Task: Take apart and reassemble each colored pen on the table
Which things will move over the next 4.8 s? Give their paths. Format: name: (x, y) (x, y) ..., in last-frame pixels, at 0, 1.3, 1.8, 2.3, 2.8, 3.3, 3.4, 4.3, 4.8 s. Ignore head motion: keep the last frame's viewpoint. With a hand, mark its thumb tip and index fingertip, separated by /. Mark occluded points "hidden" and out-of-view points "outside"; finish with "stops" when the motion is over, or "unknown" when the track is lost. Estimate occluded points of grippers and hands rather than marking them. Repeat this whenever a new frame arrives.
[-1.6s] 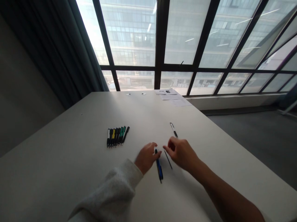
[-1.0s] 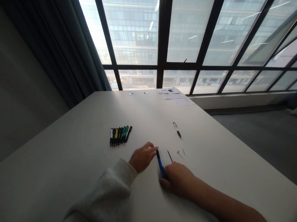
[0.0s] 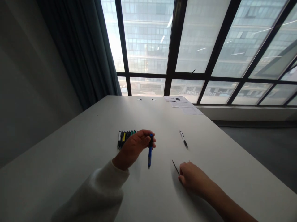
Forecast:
blue pen: (150, 151) (153, 162) (151, 158) (147, 150) (150, 135) (151, 135) (152, 136) (156, 141) (156, 142)
thin ink refill: (176, 168) outside outside outside (148, 168) (172, 139) (173, 136) (160, 139) hidden
left hand: (151, 137)/(153, 135) (159, 147)/(158, 145) (158, 144)/(157, 142) (155, 139)/(153, 137) (152, 137)/(152, 134) (153, 138)/(153, 134) (153, 138)/(153, 135) (157, 143)/(159, 140) (158, 144)/(159, 141)
right hand: (182, 177)/(182, 177) (157, 153)/(158, 154) (158, 156)/(158, 158) outside (158, 181)/(154, 176) (180, 143)/(173, 138) (178, 141)/(172, 135) (162, 141)/(160, 137) (159, 143)/(159, 144)

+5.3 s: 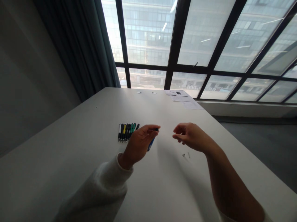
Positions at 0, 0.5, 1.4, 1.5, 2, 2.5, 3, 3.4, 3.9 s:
blue pen: (152, 141) (149, 138) (158, 134) (160, 136) (163, 137) (163, 137) (161, 134) (155, 140) (156, 139)
small pen spring: (189, 155) (184, 150) (171, 137) (171, 132) (169, 134) hidden hidden hidden hidden
left hand: (159, 132)/(159, 128) (154, 127)/(156, 124) (163, 137)/(159, 133) (164, 140)/(161, 135) (165, 141)/(163, 138) (165, 139)/(164, 138) (164, 138)/(161, 132) (160, 134)/(157, 127) (159, 133)/(160, 129)
right hand: (172, 139)/(174, 136) (185, 155)/(188, 157) (173, 138)/(174, 136) (174, 135)/(175, 131) (172, 136)/(173, 131) (169, 138)/(166, 135) (161, 151)/(163, 145) (156, 152)/(156, 153) (152, 152)/(157, 155)

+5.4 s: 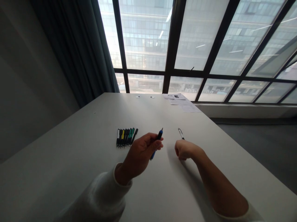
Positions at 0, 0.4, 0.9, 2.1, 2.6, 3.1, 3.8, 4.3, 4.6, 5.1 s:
blue pen: (156, 144) (162, 140) (161, 142) (161, 141) (160, 140) (160, 140) (146, 132) (149, 139) (148, 138) (149, 136)
silver pen tip cone: hidden (172, 134) (172, 135) (168, 139) (170, 139) (170, 140) hidden hidden hidden hidden
left hand: (161, 141)/(163, 140) (163, 143)/(165, 143) (163, 144)/(167, 143) (162, 144)/(166, 140) (160, 143)/(163, 137) (158, 142)/(160, 137) (152, 137)/(134, 110) (155, 144)/(149, 121) (155, 141)/(147, 120) (154, 135)/(146, 118)
right hand: (181, 161)/(178, 160) (174, 136)/(171, 132) (174, 139)/(172, 134) (166, 140)/(169, 142) (166, 142)/(168, 142) (164, 144)/(168, 142) (153, 154)/(158, 162) (149, 162)/(152, 169) (148, 162)/(150, 168) (151, 156)/(152, 153)

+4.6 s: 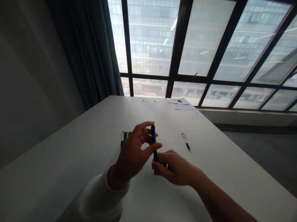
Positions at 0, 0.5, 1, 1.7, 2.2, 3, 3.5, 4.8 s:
blue pen: (155, 142) (156, 143) (161, 159) (184, 143) (186, 143) stops
left hand: (161, 146)/(154, 125) (159, 140)/(152, 123) (163, 149)/(155, 139) (162, 152)/(160, 150) (163, 153)/(161, 153) (163, 153)/(161, 156) (163, 154)/(161, 157) (164, 155)/(161, 160)
right hand: (153, 167)/(155, 173) (156, 161)/(157, 158) (162, 172)/(163, 171) (182, 151)/(184, 153) (183, 150)/(186, 153) (185, 149)/(188, 151) (187, 151)/(190, 154) (185, 150)/(188, 152)

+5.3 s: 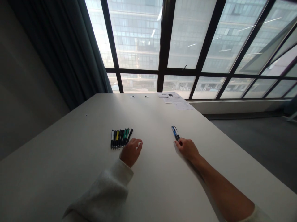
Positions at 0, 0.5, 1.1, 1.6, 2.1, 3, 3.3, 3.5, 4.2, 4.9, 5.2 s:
black pen: (129, 136) (132, 136) (150, 140) (151, 130) (151, 126) (145, 128) (149, 129) (148, 131) (150, 134) (153, 135) (153, 137)
left hand: (141, 143)/(142, 143) (130, 140)/(129, 142) (143, 143)/(144, 143) (134, 134)/(132, 131) (114, 135)/(108, 131) (113, 131)/(114, 132) (118, 132)/(120, 137) (117, 131)/(120, 138) (118, 132)/(121, 145) (120, 132)/(120, 150) (119, 132)/(117, 155)
right hand: (176, 141)/(178, 146) (176, 141)/(178, 146) (170, 141)/(172, 139) (176, 130)/(179, 127) (187, 126)/(187, 119) (184, 129)/(180, 128) (185, 127)/(180, 134) (183, 127)/(181, 140) (184, 127)/(184, 144) (187, 127)/(187, 146) (187, 128)/(186, 148)

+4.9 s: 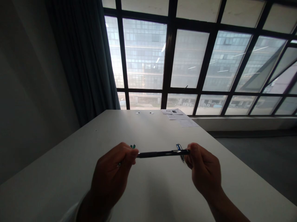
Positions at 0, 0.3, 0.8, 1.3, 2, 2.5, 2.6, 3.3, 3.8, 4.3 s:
black pen: (163, 154) (163, 155) (152, 154) (158, 165) (161, 167) (159, 165) (159, 164) (157, 166) (159, 164) (155, 170)
left hand: (136, 149)/(134, 166) (135, 150)/(132, 171) (125, 143)/(131, 150) (160, 169)/(158, 166) (157, 165)/(161, 171) (156, 164)/(161, 168) (155, 164)/(161, 166) (160, 170)/(163, 166) (159, 166)/(163, 168) (161, 173)/(162, 174)
right hand: (191, 146)/(192, 166) (190, 148)/(191, 167) (175, 160)/(181, 176) (152, 194)/(163, 194) (164, 169)/(167, 173) (163, 165)/(164, 170) (163, 167)/(162, 165) (163, 169)/(164, 163) (165, 164)/(162, 164) (163, 168)/(162, 169)

